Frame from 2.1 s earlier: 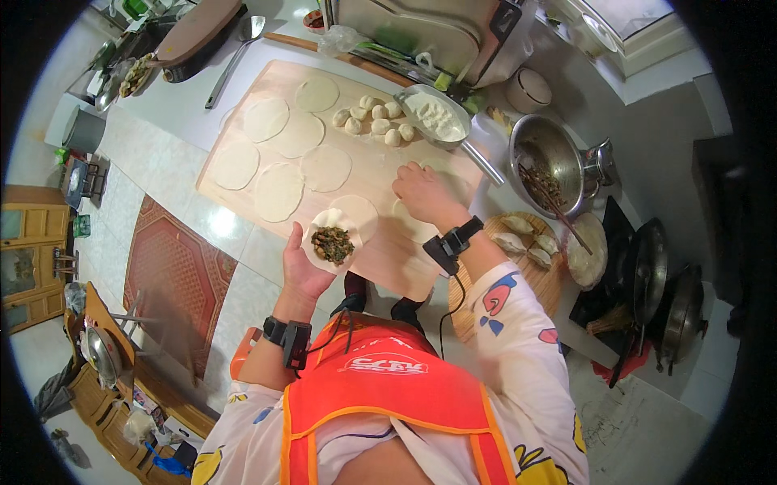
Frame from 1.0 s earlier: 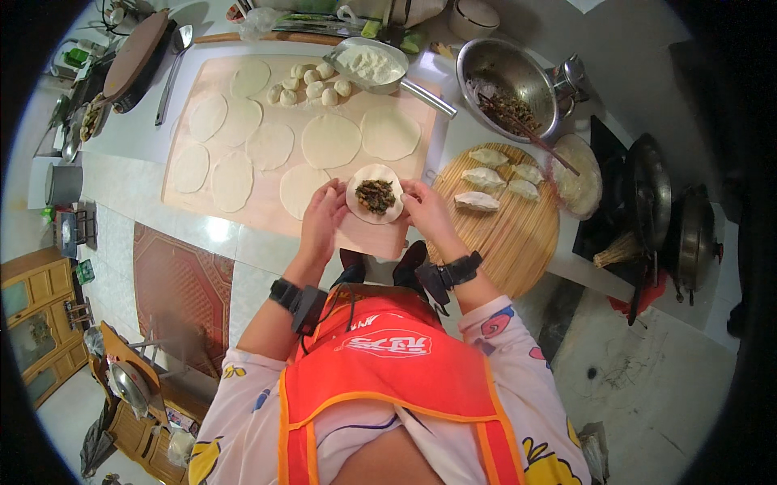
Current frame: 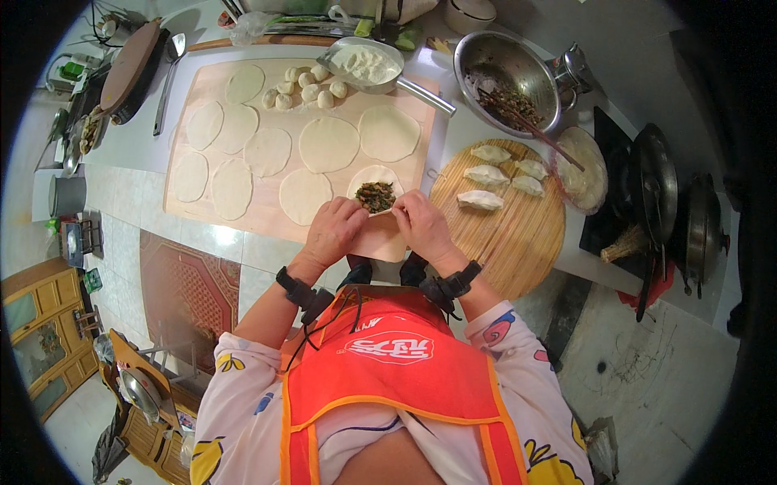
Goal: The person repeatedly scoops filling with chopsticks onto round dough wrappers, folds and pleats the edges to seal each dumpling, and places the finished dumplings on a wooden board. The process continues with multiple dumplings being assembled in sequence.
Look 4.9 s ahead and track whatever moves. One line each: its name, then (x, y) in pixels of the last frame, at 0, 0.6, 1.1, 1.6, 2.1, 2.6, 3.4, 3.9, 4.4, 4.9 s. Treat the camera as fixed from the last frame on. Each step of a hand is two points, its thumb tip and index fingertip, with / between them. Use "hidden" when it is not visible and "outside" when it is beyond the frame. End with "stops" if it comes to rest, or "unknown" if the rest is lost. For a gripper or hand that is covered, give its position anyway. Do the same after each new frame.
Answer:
dumpling wrapper with filling: (375, 193) (376, 186) (379, 188) (379, 188) (381, 194) (375, 205) (378, 200) (372, 201) (459, 207) (529, 207)
left hand: (361, 226)/(365, 212) (359, 194)/(355, 184) (362, 186)/(361, 171) (368, 172)/(366, 166) (366, 191)/(370, 182) (354, 229)/(363, 217) (353, 210)/(359, 190) (339, 210)/(347, 195) (422, 203)/(428, 196) (506, 205)/(513, 197)
right hand: (395, 210)/(400, 208) (390, 210)/(387, 195) (399, 186)/(400, 175) (397, 174)/(393, 170) (398, 194)/(399, 190) (393, 229)/(395, 215) (399, 210)/(401, 199) (399, 215)/(397, 208) (477, 215)/(478, 212) (530, 218)/(535, 208)

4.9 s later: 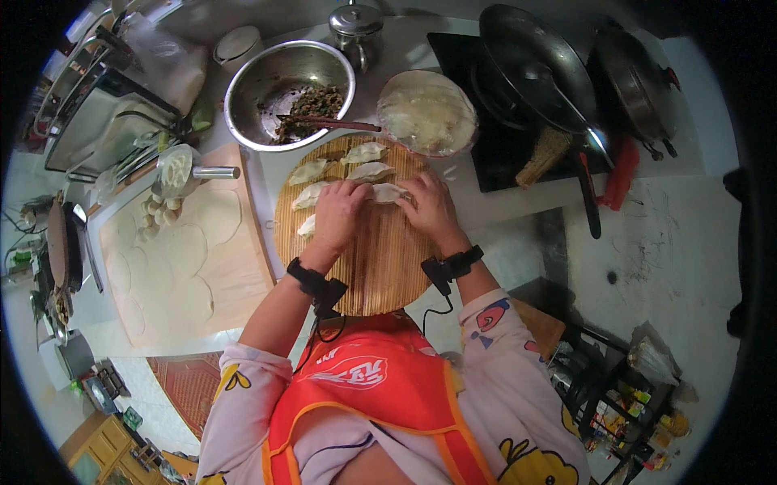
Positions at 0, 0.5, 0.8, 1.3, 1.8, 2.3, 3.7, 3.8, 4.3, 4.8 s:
round dough wrapper: (220, 212) (210, 213) (220, 240) stops
pair of brown chopsticks: (330, 122) (330, 122) (330, 122) (302, 110) (314, 65) (337, 74) (255, 245) (260, 252) (286, 238) (283, 218)
left hand: (364, 204)/(368, 192) (242, 213)/(231, 201) (223, 200)/(215, 197) (210, 247)/(199, 242) (274, 145)/(269, 142) (285, 143)/(279, 137) (214, 279)/(214, 266) (217, 277)/(217, 264) (226, 265)/(225, 252) (239, 268)/(231, 254)
right hand: (405, 198)/(403, 185) (372, 223)/(372, 208) (307, 211)/(312, 185) (323, 105)/(326, 104) (324, 55)/(339, 60) (335, 77)/(340, 82) (275, 230)/(273, 229) (275, 239)/(275, 236) (309, 212)/(305, 218) (320, 191)/(312, 201)

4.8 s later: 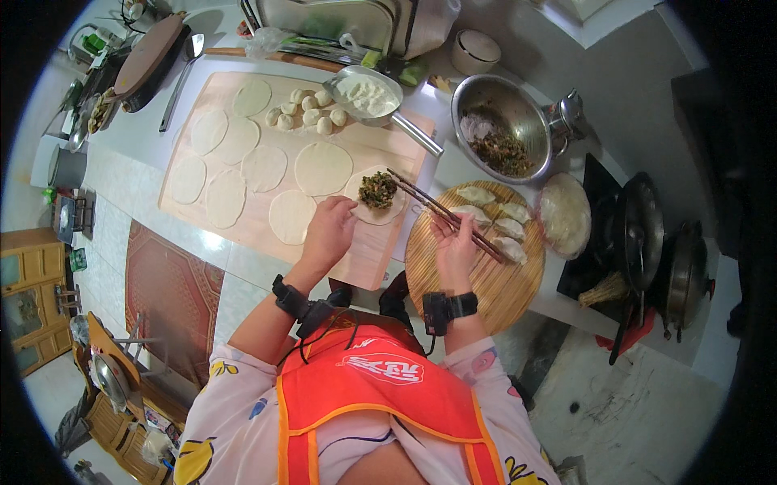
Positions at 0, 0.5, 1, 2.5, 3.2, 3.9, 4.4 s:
round dough wrapper: (375, 195) (373, 201) (376, 202) (375, 212) stops
pair of brown chopsticks: (447, 216) (442, 235) (441, 238) (446, 244) (443, 259) (447, 252) (446, 243)
left hand: (352, 221)/(352, 203) (355, 227)/(356, 207) (351, 209)/(359, 183) (348, 221)/(351, 190) (342, 234)/(346, 225) stops
right hand: (473, 214)/(458, 215) (462, 230)/(451, 230) (461, 234)/(449, 236) (469, 241)/(456, 242) (468, 254)/(455, 255) (463, 244)/(450, 246) (454, 229)/(444, 233)

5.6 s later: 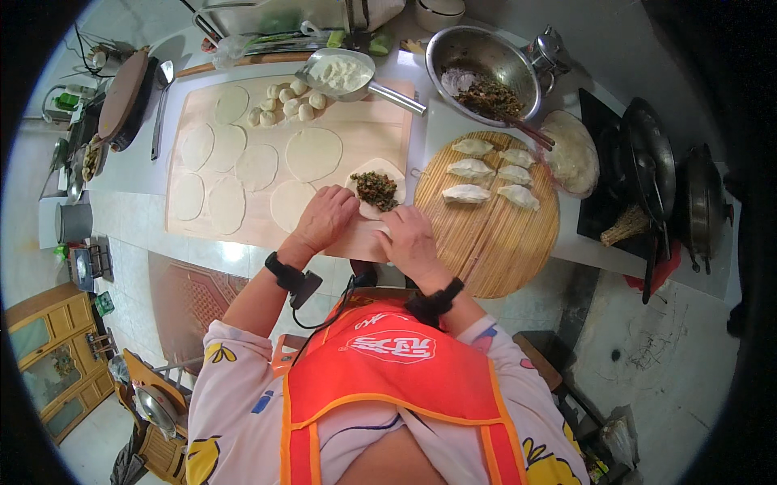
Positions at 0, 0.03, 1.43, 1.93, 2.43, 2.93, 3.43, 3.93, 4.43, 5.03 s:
round dough wrapper: (375, 189) (375, 189) (386, 189) (387, 193) (386, 195) (383, 199) (387, 196) (384, 198) (403, 206) (396, 192)
left hand: (349, 213)/(352, 204) (350, 215)/(353, 206) (376, 192)/(372, 165) (373, 192)/(371, 176) (374, 199)/(376, 186) (368, 212)/(376, 203) (373, 202)/(375, 193) (366, 217)/(375, 206) (397, 210)/(398, 197) (385, 193)/(387, 189)
right hand: (384, 230)/(389, 222) (382, 228)/(387, 222) (405, 177)/(405, 170) (396, 185)/(394, 176) (394, 203)/(394, 183) (398, 209)/(396, 200) (403, 198)/(401, 195) (398, 212)/(398, 200) (408, 222)/(415, 212) (398, 195)/(407, 184)

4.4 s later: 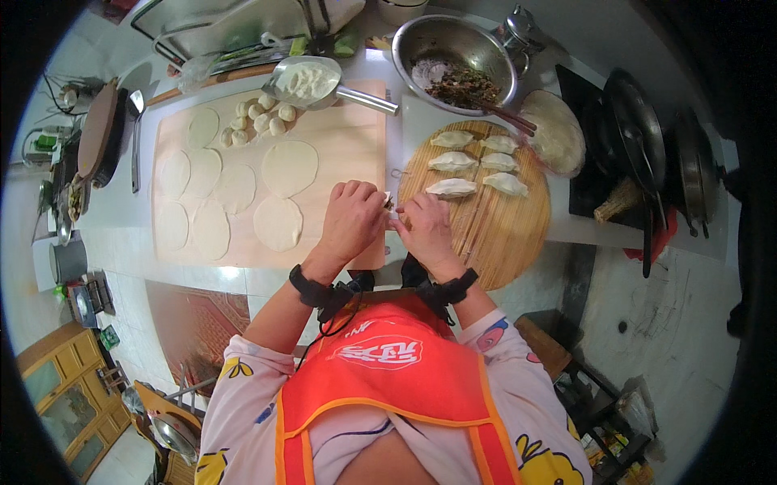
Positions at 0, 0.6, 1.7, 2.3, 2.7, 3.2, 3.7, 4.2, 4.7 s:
round dough wrapper: (387, 209) (382, 195) (383, 201) (363, 200) (346, 204) (337, 203) (343, 210) (360, 205) (363, 205)
left hand: (381, 214)/(382, 201) (367, 198)/(369, 194) (369, 217)/(380, 200) (365, 224)/(373, 209) (345, 214)/(334, 190) (347, 207)/(345, 190) (343, 218)/(340, 206) (349, 214)/(347, 201) (340, 222)/(342, 206)
right hand: (394, 224)/(401, 213) (381, 198)/(389, 186) (391, 203)/(389, 193) (393, 202)/(393, 196) (366, 215)/(363, 194) (357, 202)/(354, 199) (365, 218)/(357, 213) (386, 212)/(387, 194) (395, 210)/(396, 197)

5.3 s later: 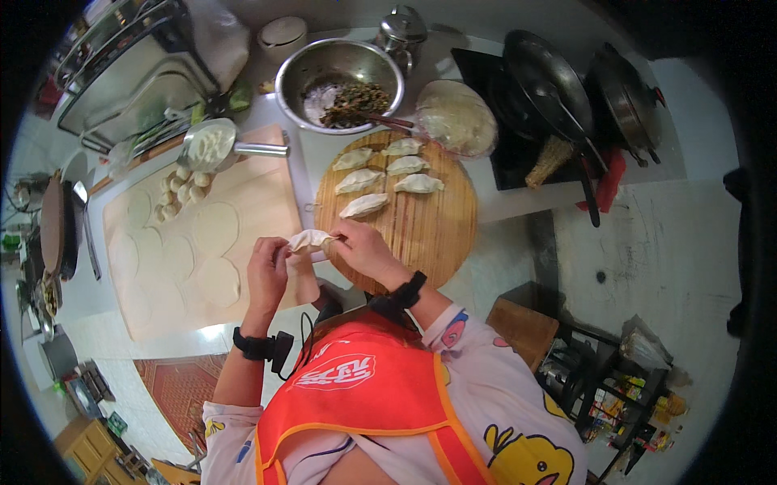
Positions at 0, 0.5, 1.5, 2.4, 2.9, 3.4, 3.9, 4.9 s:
round dough wrapper: (308, 240) (427, 203) stops
round dough wrapper: (214, 228) (214, 228) (214, 228) (214, 228) (249, 223) (258, 237) stops
pair of brown chopsticks: (380, 120) (380, 120) (380, 120) (380, 120) (380, 120) (412, 74) (408, 90) (401, 97)
left hand: (286, 248)/(286, 243) (400, 217)/(404, 209) (395, 198)/(397, 190) (259, 239)/(251, 227) (231, 218)/(226, 218) (324, 157)/(306, 146) (325, 136)/(317, 131) (326, 137)/(320, 129)
right hand: (337, 240)/(337, 233) (446, 207)/(446, 201) (442, 182)/(438, 177) (351, 222)/(352, 213) (380, 160)/(410, 139) (405, 75)/(406, 79) (397, 88)/(394, 97) (396, 89)/(389, 101)

